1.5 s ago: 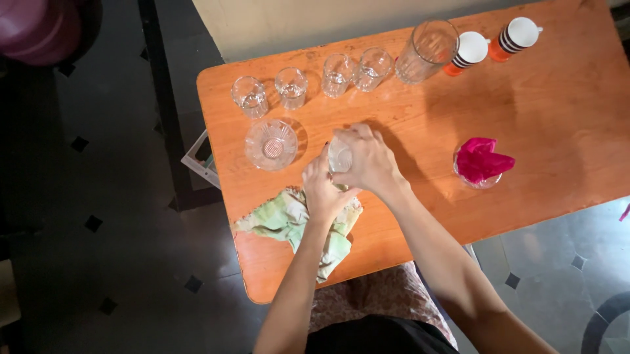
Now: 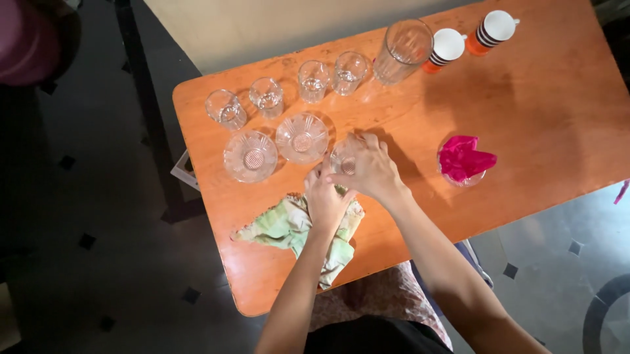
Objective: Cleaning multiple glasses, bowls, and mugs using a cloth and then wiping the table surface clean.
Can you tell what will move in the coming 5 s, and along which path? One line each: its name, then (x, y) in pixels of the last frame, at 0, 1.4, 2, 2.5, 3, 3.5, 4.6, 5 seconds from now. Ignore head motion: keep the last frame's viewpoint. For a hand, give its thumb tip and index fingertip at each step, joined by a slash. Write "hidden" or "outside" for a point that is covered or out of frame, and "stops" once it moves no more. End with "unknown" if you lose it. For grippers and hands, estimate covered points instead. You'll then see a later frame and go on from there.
clear ribbed glass bowl: (351, 159) (351, 130) stops
clear ribbed glass bowl: (462, 165) (471, 158) (460, 156) (461, 161) (406, 112) (411, 117) stops
bright pink cloth: (465, 158) (461, 156) (436, 157) (393, 155) (388, 177) (398, 161) (413, 104) (408, 113)
left hand: (358, 191)/(328, 155) (429, 176)/(428, 147) (445, 178)/(431, 140) (391, 143)/(399, 143) (376, 148)/(383, 165) (389, 138)/(399, 142) (402, 128)/(398, 112) (389, 129)/(388, 112)
right hand: (330, 182)/(351, 134) (454, 170)/(461, 148) (438, 165)/(436, 152) (437, 169)/(474, 139) (390, 133)/(419, 91) (412, 129)/(439, 93) (410, 114)/(410, 92) (401, 121)/(408, 97)

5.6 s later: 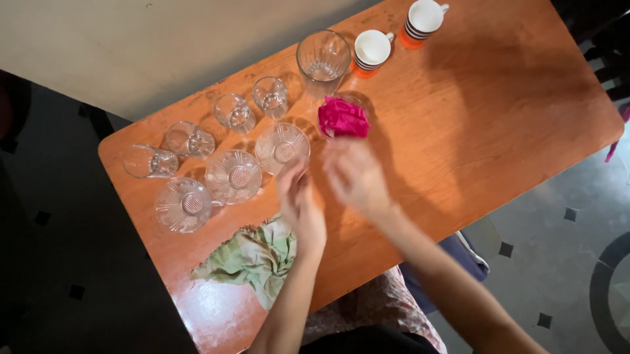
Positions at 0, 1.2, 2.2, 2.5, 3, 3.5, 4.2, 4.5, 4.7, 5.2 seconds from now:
pale green and white rag: (256, 259) (348, 217) (319, 244) (316, 238) (365, 215) (421, 208) (469, 167) (436, 189) (479, 143) (458, 153)
left hand: (308, 182)/(301, 164) (264, 264)/(256, 243) (265, 273)/(249, 250) (286, 240)/(272, 222) (297, 235)/(282, 215) (329, 236)/(312, 218) (353, 223)/(339, 211) (359, 218)/(346, 204) (362, 214)/(347, 198) (363, 206)/(359, 189)
right hand: (327, 165)/(325, 153) (306, 225)/(318, 182) (309, 248)/(291, 216) (311, 239)/(292, 212) (348, 208)/(340, 185) (384, 193)/(386, 165) (429, 159)/(428, 133) (398, 187)/(392, 168) (432, 135)/(436, 112) (426, 141)/(415, 131)

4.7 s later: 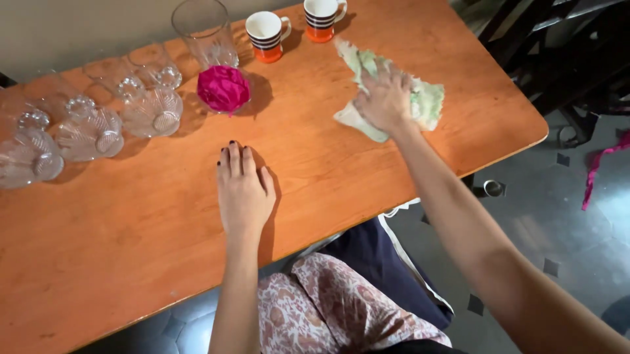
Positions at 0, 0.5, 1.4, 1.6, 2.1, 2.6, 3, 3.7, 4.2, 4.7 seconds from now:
pale green and white rag: (389, 95) (368, 105) (340, 115) (338, 134) (355, 93) (354, 84) (360, 88) (352, 86) (343, 82) (362, 96)
left hand: (262, 168)/(245, 148) (264, 161)/(261, 141) (270, 153)/(262, 137) (267, 151)/(260, 135) (267, 143)/(260, 130) (267, 139)/(260, 125) (281, 129)/(276, 116) (283, 106)/(277, 92) (287, 105)/(279, 87) (316, 112)/(302, 88)
right hand: (351, 101)/(353, 76) (344, 105)/(333, 95) (306, 127)/(310, 114) (308, 164)/(301, 126) (322, 104)/(315, 81) (321, 94)/(317, 70) (324, 97)/(323, 70) (320, 101)/(306, 74) (312, 93)/(307, 65) (337, 99)/(333, 73)

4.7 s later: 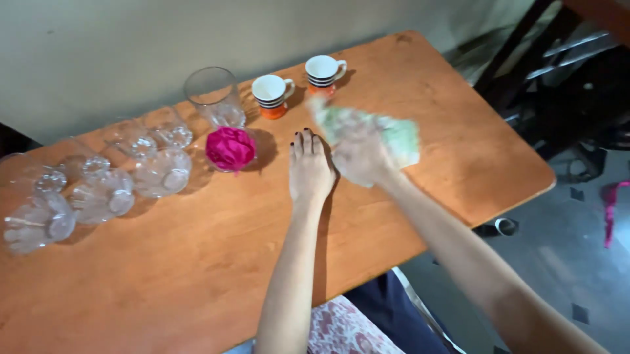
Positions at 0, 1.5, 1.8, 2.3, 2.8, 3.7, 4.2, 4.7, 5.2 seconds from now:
pale green and white rag: (369, 141) (278, 261) (303, 223) (146, 283) (65, 325) (112, 306) (208, 262) (283, 204) (363, 166)
left hand: (326, 157)/(313, 136) (205, 297)/(193, 280) (176, 313)/(158, 299) (167, 287)/(142, 273) (98, 327)/(68, 314) (141, 315)/(115, 297) (169, 263)/(154, 240) (166, 261)/(181, 244) (191, 253)/(199, 241)
right hand: (345, 144)/(341, 121) (250, 295)/(240, 268) (255, 248)/(257, 216) (199, 245)/(184, 219) (180, 264)/(172, 246) (191, 247)/(184, 231) (180, 285)/(156, 260) (254, 221)/(253, 201) (342, 166)/(334, 153)

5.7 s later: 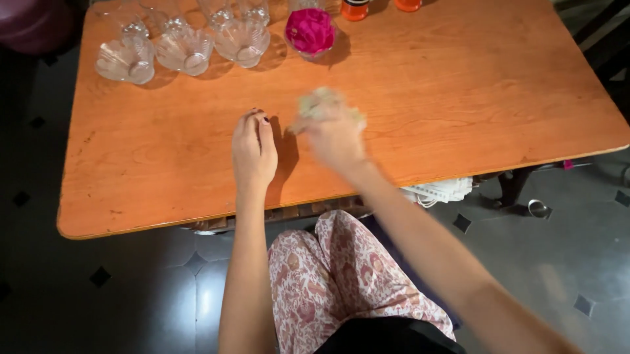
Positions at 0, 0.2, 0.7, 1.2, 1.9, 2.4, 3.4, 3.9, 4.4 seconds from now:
pale green and white rag: (330, 113) (455, 94) (330, 126) (413, 124) (578, 117) outside (395, 126) (223, 163) (159, 168)
left hand: (264, 122)/(265, 117) (273, 122)/(271, 117) (283, 128)/(270, 113) (340, 125)/(319, 111) (536, 142)/(530, 110) (545, 147)/(540, 112) (402, 134)/(400, 119) (244, 173)/(231, 162) (191, 178)/(175, 169)
right hand: (312, 135)/(299, 124) (433, 94)/(423, 85) (317, 153)/(308, 137) (385, 145)/(389, 117) (557, 131)/(563, 104) (615, 115)/(619, 98) (411, 136)/(405, 104) (401, 127)/(381, 114) (306, 143)/(299, 138)

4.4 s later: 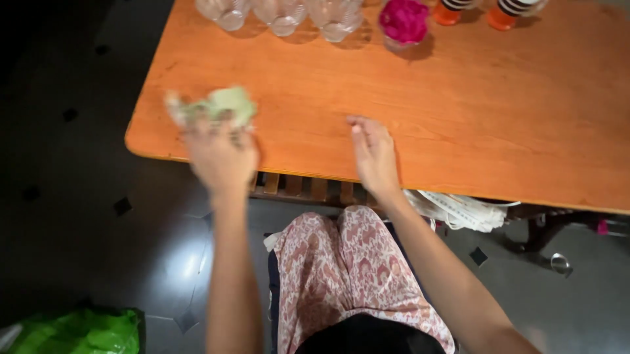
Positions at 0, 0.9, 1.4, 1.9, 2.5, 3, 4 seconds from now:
pale green and white rag: (217, 112) (125, 156) (167, 170) (147, 165) (129, 128) (141, 103) (166, 86)
left hand: (242, 130)/(229, 118) (126, 159)/(114, 158) (163, 173)/(171, 147) (150, 165)/(158, 139) (117, 132)/(138, 118) (135, 116)/(146, 105) (165, 97)/(181, 91)
right hand: (361, 127)/(353, 121) (181, 145)/(180, 128) (170, 142)/(167, 131) (169, 135)/(168, 134) (169, 129)/(168, 133) (165, 141)/(158, 125) (148, 100)/(146, 68)

